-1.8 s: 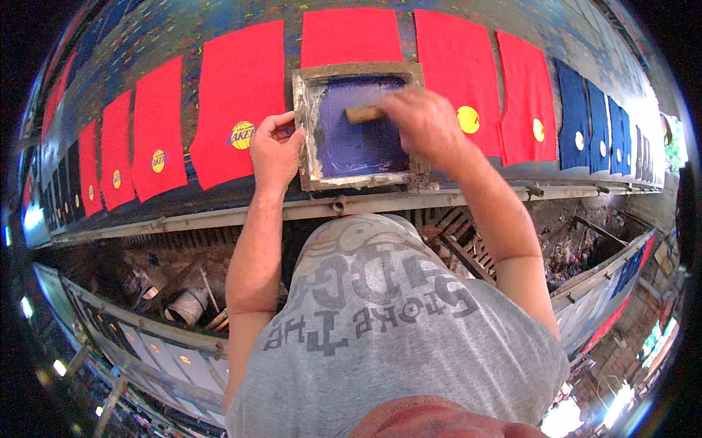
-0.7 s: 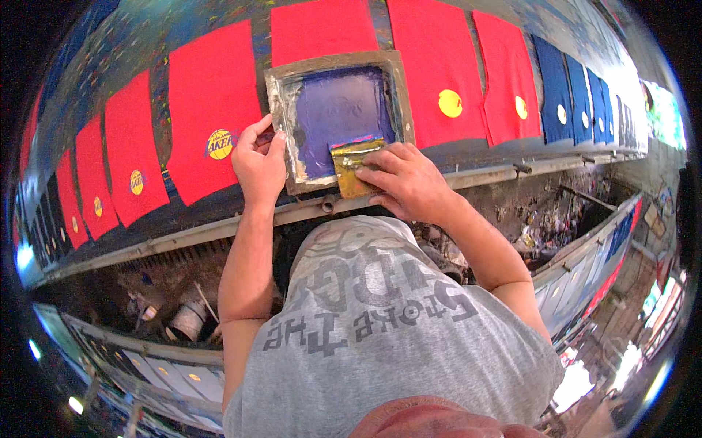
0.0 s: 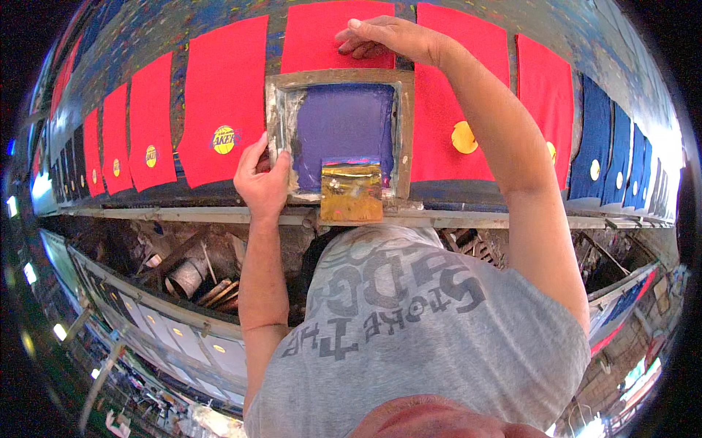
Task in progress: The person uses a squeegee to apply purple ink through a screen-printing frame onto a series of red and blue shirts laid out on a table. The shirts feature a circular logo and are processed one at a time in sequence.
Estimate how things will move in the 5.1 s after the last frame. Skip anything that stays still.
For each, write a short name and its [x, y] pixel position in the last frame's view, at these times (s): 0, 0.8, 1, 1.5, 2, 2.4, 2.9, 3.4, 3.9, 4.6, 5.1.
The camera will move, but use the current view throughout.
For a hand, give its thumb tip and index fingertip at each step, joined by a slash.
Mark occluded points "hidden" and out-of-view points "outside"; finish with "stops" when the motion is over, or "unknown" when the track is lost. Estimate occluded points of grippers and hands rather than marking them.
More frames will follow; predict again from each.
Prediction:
wooden screen-printing frame: [341, 136] [182, 169] [168, 178] [184, 145] [232, 121] [425, 129] [487, 114] [475, 123] [454, 138] [453, 138] [446, 135]
yellow squeegee: [352, 192] [220, 240] [203, 239] [214, 211] [267, 203] [441, 203] [489, 195] [478, 188] [458, 192] stops
left hand: [283, 152]/[266, 132] [161, 225]/[141, 215] [151, 236]/[134, 227] [156, 204]/[139, 192] [191, 195]/[164, 178] [338, 171]/[304, 148] [396, 132]/[367, 90] [400, 131]/[375, 81] [397, 150]/[379, 114] stops
right hand: [345, 25]/[336, 42] [346, 27]/[341, 33] [387, 20]/[373, 18] [435, 167]/[435, 166] [446, 213]/[448, 206] [503, 200]/[497, 162] [548, 188]/[545, 149] [533, 190]/[534, 160] [496, 202]/[507, 173] [497, 203]/[506, 174] [475, 222]/[474, 199]

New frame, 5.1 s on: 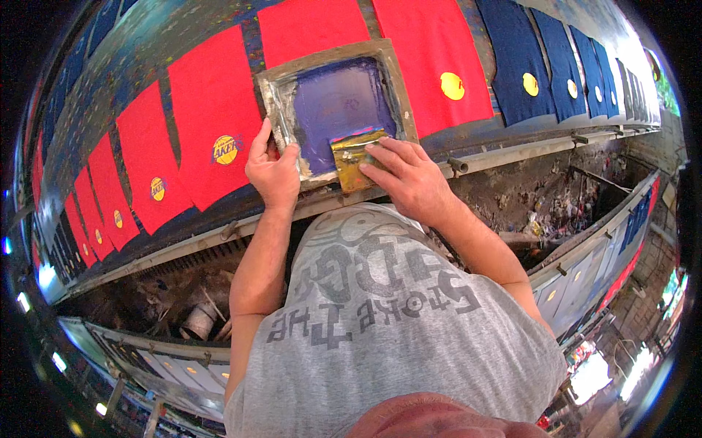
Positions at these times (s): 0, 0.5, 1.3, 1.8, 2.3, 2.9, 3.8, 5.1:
yellow squeegee: [360, 160] [370, 161] [331, 97] [346, 145] [348, 77] [328, 75] [365, 118] [371, 157]
left hand: [294, 142]/[270, 119] [287, 133]/[273, 113] [292, 129]/[279, 108] [293, 128]/[279, 109] [287, 129]/[274, 110] [296, 131]/[283, 111] [296, 129]/[281, 109] [290, 143]/[264, 127]
right hand: [386, 185]/[368, 162] [397, 170]/[372, 153] [356, 107]/[327, 94] [357, 164]/[338, 150] [376, 88]/[348, 77] [358, 92]/[326, 81] [394, 126]/[360, 116] [344, 12]/[350, 28]

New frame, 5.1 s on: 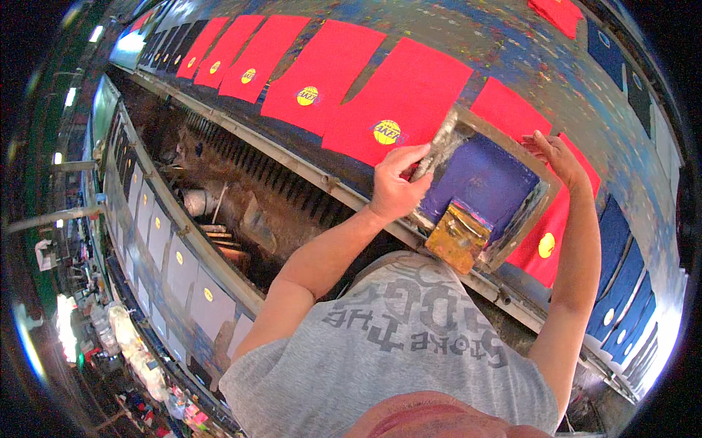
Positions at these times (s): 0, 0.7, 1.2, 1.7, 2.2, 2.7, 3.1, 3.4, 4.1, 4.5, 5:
wooden screen-printing frame: [480, 188] [324, 116] [346, 115] [357, 112] [361, 114] [378, 141] [389, 136] [388, 129] [423, 144] [533, 232] [533, 236]
yellow squeegee: [457, 238] [326, 178] [342, 176] [349, 180] [360, 190] [379, 223] [379, 218] [373, 214] [413, 216] [518, 282] [519, 285]
left hand: [426, 175]/[424, 147] [277, 152]/[256, 131] [290, 142]/[275, 121] [294, 135]/[277, 109] [296, 149]/[272, 120] [322, 180]/[286, 142] [325, 168]/[294, 123] [322, 156]/[293, 113] [358, 154]/[344, 118] [485, 218]/[488, 184] [490, 223]/[492, 189]
right hand: [533, 133]/[523, 144] [544, 185]/[545, 170] [435, 329]/[437, 306] [433, 308]/[440, 295] [519, 224]/[551, 197] [513, 196]/[545, 169] [502, 199]/[538, 170] unknown

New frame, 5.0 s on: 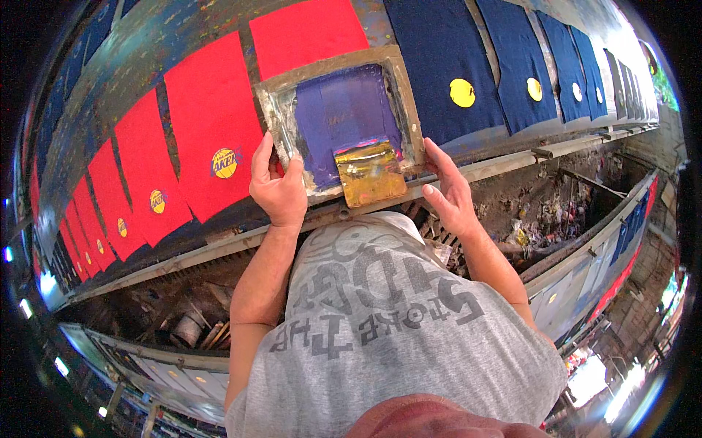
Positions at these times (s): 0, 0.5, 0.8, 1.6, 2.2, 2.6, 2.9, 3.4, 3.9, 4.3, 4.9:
yellow squeegee: [370, 175] [367, 174] [367, 174] [379, 171] [332, 118] [343, 80] [354, 114] [338, 104] [355, 170] [349, 100] [331, 80]
left hand: [296, 156]/[268, 132] [292, 156]/[266, 135] [291, 155]/[265, 133] [288, 142]/[273, 120] stops
right hand: [422, 186]/[428, 141] [419, 192]/[424, 141] [402, 205]/[392, 178] [407, 188]/[385, 169] [367, 129]/[337, 114] [376, 84]/[348, 70] [389, 129]/[358, 112] [375, 110]/[348, 97] [383, 176]/[356, 167] [390, 106]/[357, 94] [365, 84]/[336, 72]

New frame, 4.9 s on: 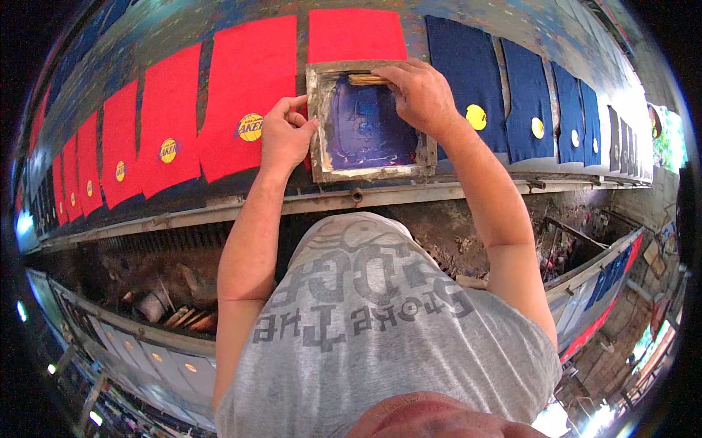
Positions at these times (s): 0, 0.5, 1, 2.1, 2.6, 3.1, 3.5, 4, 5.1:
wooden screen-printing frame: [371, 120] [368, 122] [364, 120] [361, 117] [176, 164] [193, 157] [209, 153] [354, 107] [471, 121]
yellow squeegee: [370, 79] [386, 121] [384, 160] [384, 174] [214, 222] [228, 214] [245, 219] [386, 181] [484, 165]
left hand: [316, 123]/[305, 102] [313, 124]/[303, 102] [311, 126]/[299, 104] [297, 146]/[268, 124] [155, 230]/[127, 226] [166, 219]/[142, 211] [171, 222]/[140, 211] [302, 155]/[263, 131] [426, 131]/[407, 102]
right hand: [398, 89]/[377, 72] [417, 127]/[390, 120] [400, 183]/[388, 164] [369, 32]/[363, 49] [413, 30]/[401, 28] [508, 104]/[532, 90] [451, 82]/[472, 56] [507, 137]/[510, 107] [512, 175]/[517, 145]

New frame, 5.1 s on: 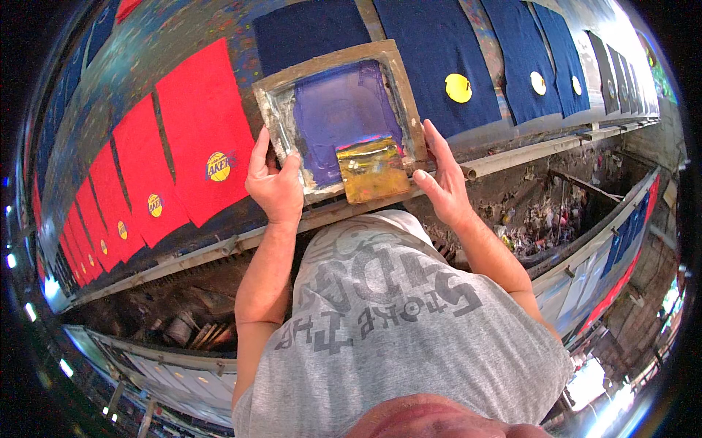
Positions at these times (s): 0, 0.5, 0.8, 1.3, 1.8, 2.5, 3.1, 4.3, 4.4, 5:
yellow squeegee: [372, 170] [371, 169] [368, 168] [366, 153] [360, 148] [333, 119] [345, 79] [331, 100] [329, 91] [358, 100]
left hand: [294, 152]/[266, 128] [295, 151]/[268, 128] [295, 151]/[269, 127] [291, 143]/[271, 124] [290, 136]/[274, 116] [292, 135]/[278, 115] [287, 132]/[270, 114] [288, 132]/[272, 112] [288, 131]/[272, 112] [292, 126]/[275, 106]
right hand: [412, 173]/[428, 123] [409, 173]/[426, 122] [392, 204]/[382, 175] [396, 171]/[370, 153] [389, 166]/[363, 151] [360, 132]/[328, 121] [379, 86]/[345, 75] [368, 109]/[337, 100] [360, 94]/[331, 84] [386, 97]/[356, 100]

